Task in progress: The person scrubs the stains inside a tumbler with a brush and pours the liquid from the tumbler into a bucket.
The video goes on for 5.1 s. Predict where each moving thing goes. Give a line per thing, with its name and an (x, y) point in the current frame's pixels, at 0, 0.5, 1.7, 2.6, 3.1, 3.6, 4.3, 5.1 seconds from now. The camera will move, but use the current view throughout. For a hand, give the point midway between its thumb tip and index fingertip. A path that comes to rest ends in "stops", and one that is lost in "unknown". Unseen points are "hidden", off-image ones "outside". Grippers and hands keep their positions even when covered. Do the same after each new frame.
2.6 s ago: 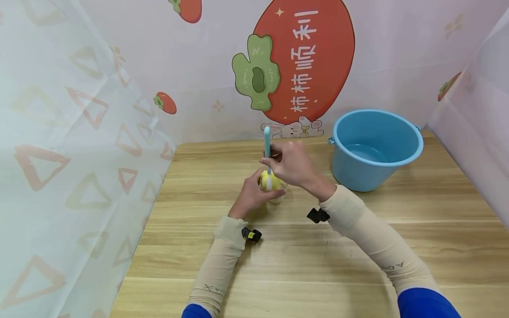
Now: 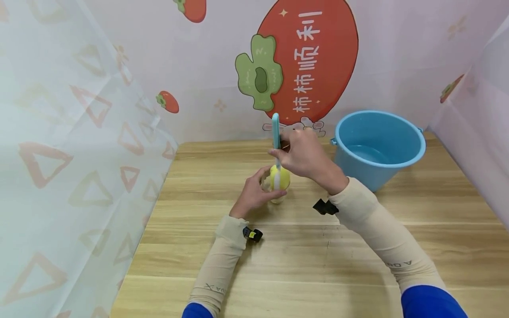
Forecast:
yellow sponge brush with blue handle: (278, 157) (273, 164) (278, 158) (282, 149) (279, 145) (281, 151) (280, 154) (283, 156)
right hand: (268, 151) (264, 160) (267, 155) (271, 144) (268, 140) (270, 145) (270, 151) (273, 153)

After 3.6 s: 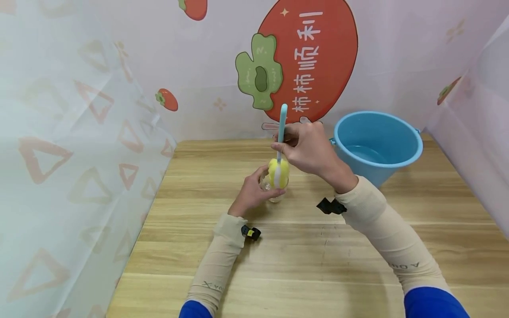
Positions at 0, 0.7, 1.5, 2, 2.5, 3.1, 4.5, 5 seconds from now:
yellow sponge brush with blue handle: (280, 150) (280, 153) (282, 155) (285, 148) (299, 123) (307, 178) (309, 205) (310, 205)
right hand: (269, 144) (269, 150) (273, 152) (275, 146) (295, 128) (303, 185) (304, 216) (363, 121)

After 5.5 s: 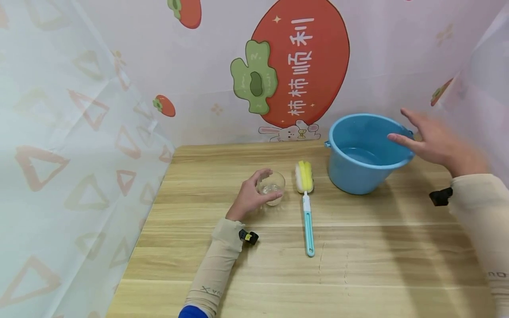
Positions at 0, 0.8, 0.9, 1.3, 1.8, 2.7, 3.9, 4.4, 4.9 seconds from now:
clear glass tumbler: (271, 188) (271, 188) (271, 187) (271, 188) (271, 188) (279, 165) (326, 113) (338, 117) (341, 121)
left hand: (273, 182) (273, 182) (273, 181) (273, 183) (272, 184) (284, 162) (331, 111) (339, 120) (345, 124)
right hand: (395, 120) (390, 134) stops

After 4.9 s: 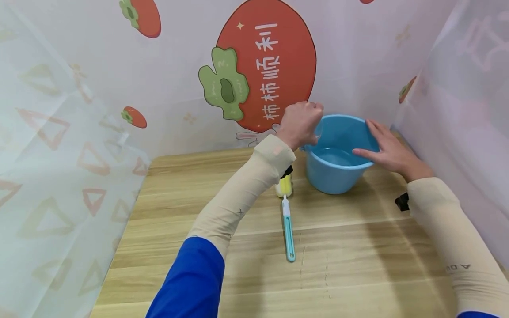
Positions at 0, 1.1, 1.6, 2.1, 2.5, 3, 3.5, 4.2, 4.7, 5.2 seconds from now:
clear glass tumbler: (313, 124) (304, 123) (311, 124) (323, 119) (321, 119) (308, 113) (295, 98) (245, 136) (244, 161) (244, 172)
left hand: (317, 127) (326, 119) (330, 128) (342, 129) (339, 128) (336, 114) (298, 95) (246, 128) (243, 155) (244, 165)

